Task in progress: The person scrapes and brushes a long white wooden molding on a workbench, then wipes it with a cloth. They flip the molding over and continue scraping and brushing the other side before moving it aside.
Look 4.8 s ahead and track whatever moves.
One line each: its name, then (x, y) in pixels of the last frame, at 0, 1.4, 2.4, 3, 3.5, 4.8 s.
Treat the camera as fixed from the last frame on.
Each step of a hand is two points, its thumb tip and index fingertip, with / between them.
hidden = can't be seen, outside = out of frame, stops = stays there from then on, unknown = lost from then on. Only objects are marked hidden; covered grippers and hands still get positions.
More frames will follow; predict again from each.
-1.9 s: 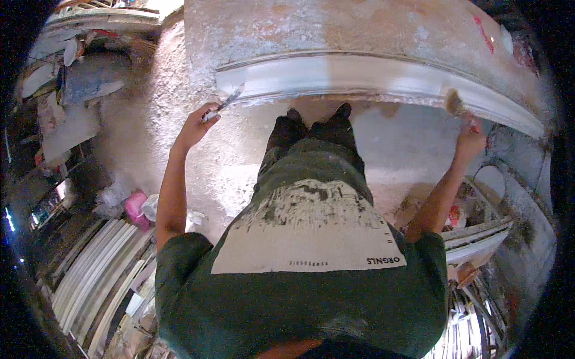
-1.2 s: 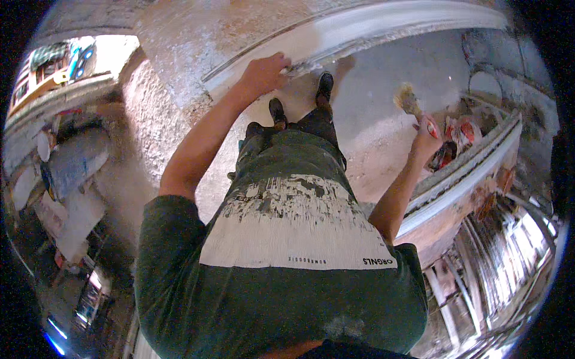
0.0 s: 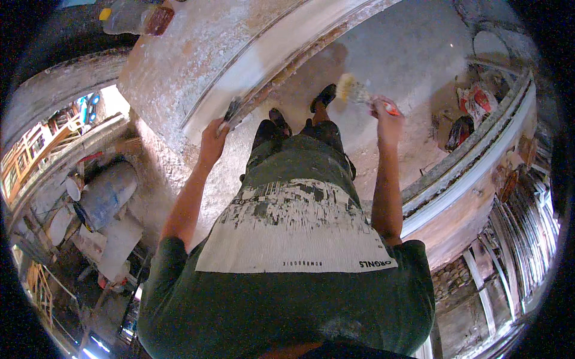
metal scraper: (230, 113) (202, 155) (291, 53) (308, 39) outside (341, 24)
paintbrush with red handle: (364, 96) (328, 72) (354, 57) (402, 62) (423, 73) (437, 27)
left hand: (228, 126)/(223, 120) (202, 165)/(199, 158) (293, 60)/(285, 56) (302, 47)/(303, 35) outside (332, 32)/(338, 22)
right hand: (375, 100)/(376, 97) (343, 73)/(345, 72) (368, 58)/(366, 58) (415, 72)/(412, 71) (435, 85)/(432, 84) (451, 34)/(448, 34)

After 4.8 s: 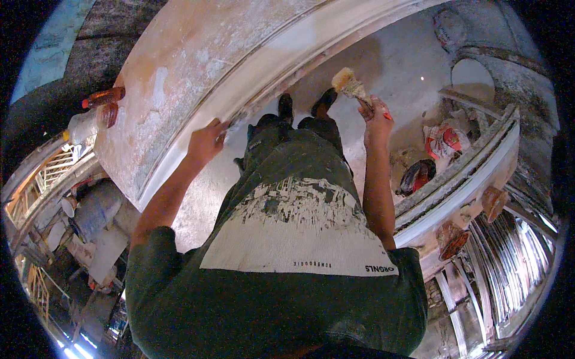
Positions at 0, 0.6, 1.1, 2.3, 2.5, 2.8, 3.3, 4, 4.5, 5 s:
metal scraper: (234, 120) (276, 76) (318, 46) (186, 98) (203, 96) (219, 87) (256, 48) (272, 40) (184, 86) (230, 76)
paintbrush with red handle: (358, 92) (372, 79) (342, 72) (217, 93) (260, 41) outside (395, 51) (359, 51) (217, 88) (330, 23)
left hand: (223, 133)/(230, 119) (269, 85)/(269, 76) (314, 58)/(311, 54) (188, 112)/(189, 110) (201, 109)/(201, 106) (221, 94)/(218, 89) (249, 56)/(246, 51) (261, 48)/(260, 43) (189, 87)/(187, 81) (223, 88)/(222, 82)
right hand: (374, 100)/(373, 97) (387, 83)/(385, 81) (357, 74)/(355, 73) (239, 102)/(231, 99) (269, 43)/(263, 40) outside (408, 60)/(408, 57) (370, 62)/(370, 55) (223, 100)/(220, 96) (337, 19)/(340, 16)

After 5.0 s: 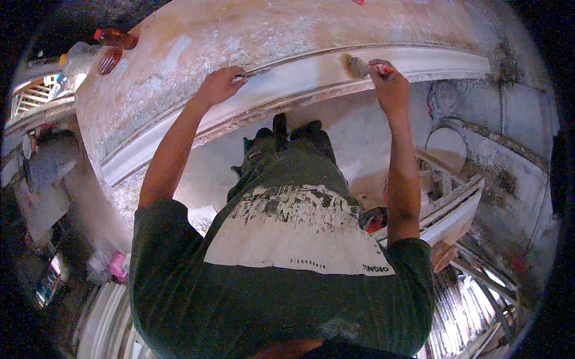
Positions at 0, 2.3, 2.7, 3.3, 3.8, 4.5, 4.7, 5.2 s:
metal scraper: (251, 74) (370, 75) (413, 69) (399, 72) (303, 95) (381, 74) (423, 70) (386, 67)
paintbrush with red handle: (365, 68) (390, 95) (402, 98) (411, 111) (397, 110) (419, 112) (432, 111) (436, 102)
left hand: (239, 83)/(239, 77) (365, 82)/(359, 77) (404, 72)/(398, 66) (398, 74)/(392, 67) (298, 100)/(299, 92) (377, 77)/(375, 71) (420, 69)/(417, 64) (389, 72)/(381, 72)
right hand: (373, 68)/(375, 67) (399, 100)/(397, 100) (411, 102)/(408, 102) (422, 120)/(420, 119) (408, 118)/(407, 117) (428, 121)/(426, 119) (439, 118)/(437, 118) (442, 107)/(440, 107)

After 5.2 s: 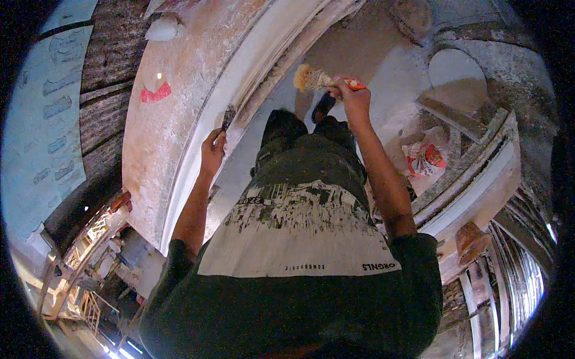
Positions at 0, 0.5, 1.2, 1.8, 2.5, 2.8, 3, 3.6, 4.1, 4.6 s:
metal scraper: (226, 120) (271, 49) (257, 78) (272, 56) outside (318, 13) outside outside outside outside
paintbrush with red handle: (323, 81) (341, 70) (354, 69) (375, 66) (400, 4) (406, 22) (409, 9) outside outside outside
left hand: (227, 128)/(228, 127) (267, 61)/(266, 63) (251, 86)/(247, 81) (269, 65)/(266, 58) outside (313, 18)/(311, 14) outside outside outside outside
right hand: (338, 80)/(339, 78) (355, 76)/(358, 71) (373, 75)/(372, 72) (391, 73)/(390, 71) (417, 11)/(417, 11) (423, 28)/(421, 27) (424, 12)/(422, 13) outside outside outside

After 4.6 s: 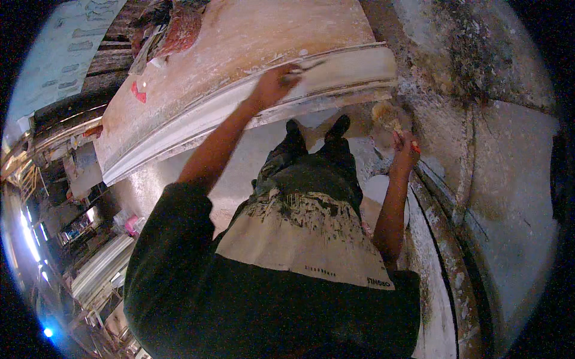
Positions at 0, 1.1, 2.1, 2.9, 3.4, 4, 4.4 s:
metal scraper: (304, 69) (291, 63) (189, 114) (230, 124) (198, 134) (260, 107) (290, 100)
paintbrush with red handle: (394, 125) (415, 123) (310, 63) (326, 147) (336, 157) (324, 137) (385, 98)
left hand: (298, 80)/(298, 71) (287, 69)/(286, 63) (191, 126)/(192, 122) (222, 130)/(226, 122) (197, 137)/(201, 130) (251, 113)/(255, 105) (281, 106)/(287, 97)
right hand: (407, 134)/(407, 134) (420, 136)/(424, 135) (322, 78)/(325, 72) (343, 159)/(347, 157) (348, 170)/(354, 167) (331, 147)/(337, 142) (387, 103)/(390, 105)

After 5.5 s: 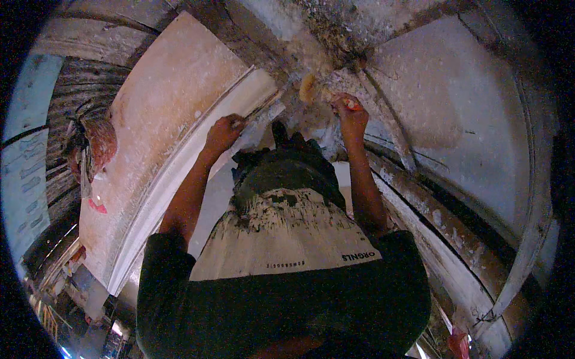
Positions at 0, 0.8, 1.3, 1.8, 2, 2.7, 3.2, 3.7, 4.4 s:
metal scraper: (247, 119) (228, 136) (277, 81) (296, 91) (300, 92) (296, 76) (282, 75) (288, 75) (292, 83)
paintbrush with red handle: (326, 95) (185, 103) (183, 112) stops
left hand: (248, 119)/(245, 115) (223, 143)/(232, 139) (158, 132)/(158, 119) (162, 280)/(154, 280) (161, 301)/(151, 295) (179, 146)/(173, 146) (181, 145)/(176, 145) (180, 144)/(176, 145) (190, 128)/(183, 129)
right hand: (338, 101)/(339, 97) (188, 118)/(181, 95) (274, 97)/(277, 83) (306, 101)/(308, 93) (305, 98)/(309, 91) (300, 82)/(302, 75) (293, 79)/(294, 75) (292, 100)/(291, 87) (301, 86)/(301, 80)

